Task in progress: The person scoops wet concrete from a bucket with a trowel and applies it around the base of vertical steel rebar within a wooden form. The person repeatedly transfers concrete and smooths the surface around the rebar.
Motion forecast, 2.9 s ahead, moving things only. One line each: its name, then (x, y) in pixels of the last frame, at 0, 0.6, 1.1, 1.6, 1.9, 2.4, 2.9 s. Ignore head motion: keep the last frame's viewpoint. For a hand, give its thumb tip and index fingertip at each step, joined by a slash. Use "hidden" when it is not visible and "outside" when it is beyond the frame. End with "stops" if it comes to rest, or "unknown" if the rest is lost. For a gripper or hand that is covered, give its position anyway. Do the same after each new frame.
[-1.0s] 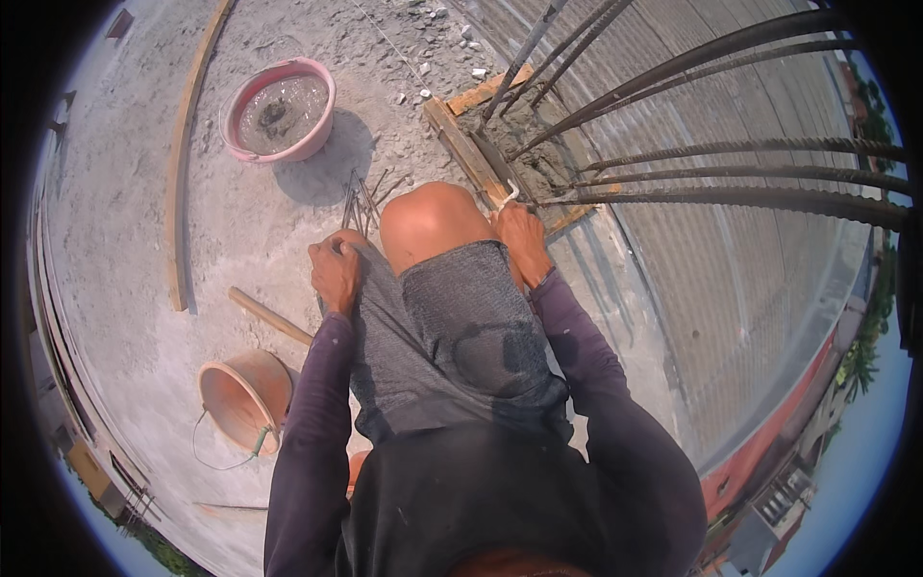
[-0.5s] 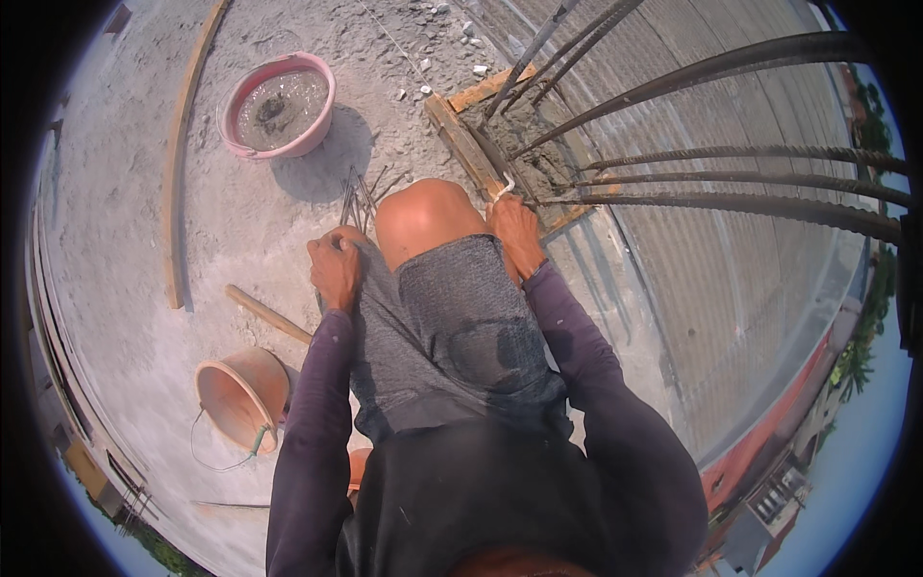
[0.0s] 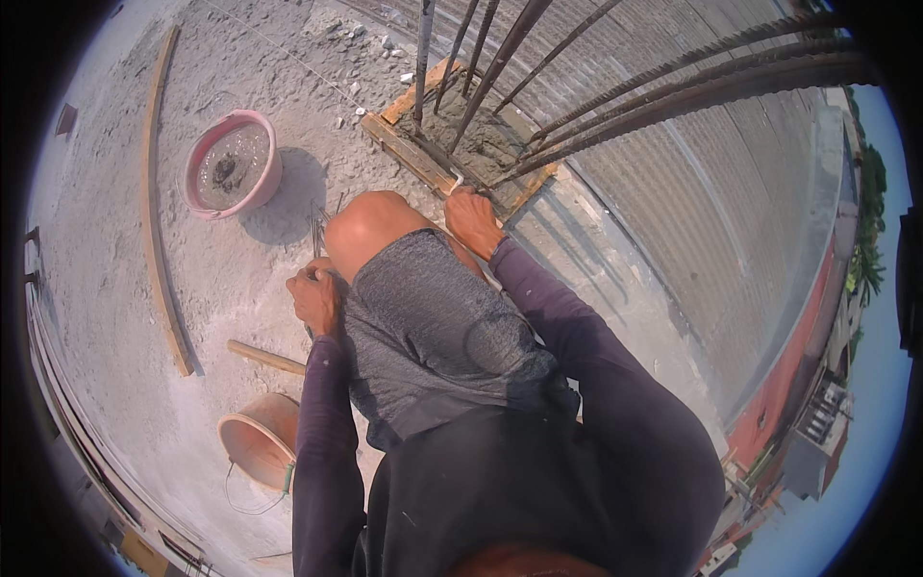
metal trowel with pale handle: (450, 172) (564, 228) (541, 229) (550, 234) (539, 227) (547, 202) (532, 214)
right hand: (455, 209)/(461, 206) (552, 272)/(563, 265) (552, 227)/(547, 245) (559, 253)/(558, 261) (554, 238)/(560, 252) (549, 242)/(560, 238) (541, 255)/(549, 235)

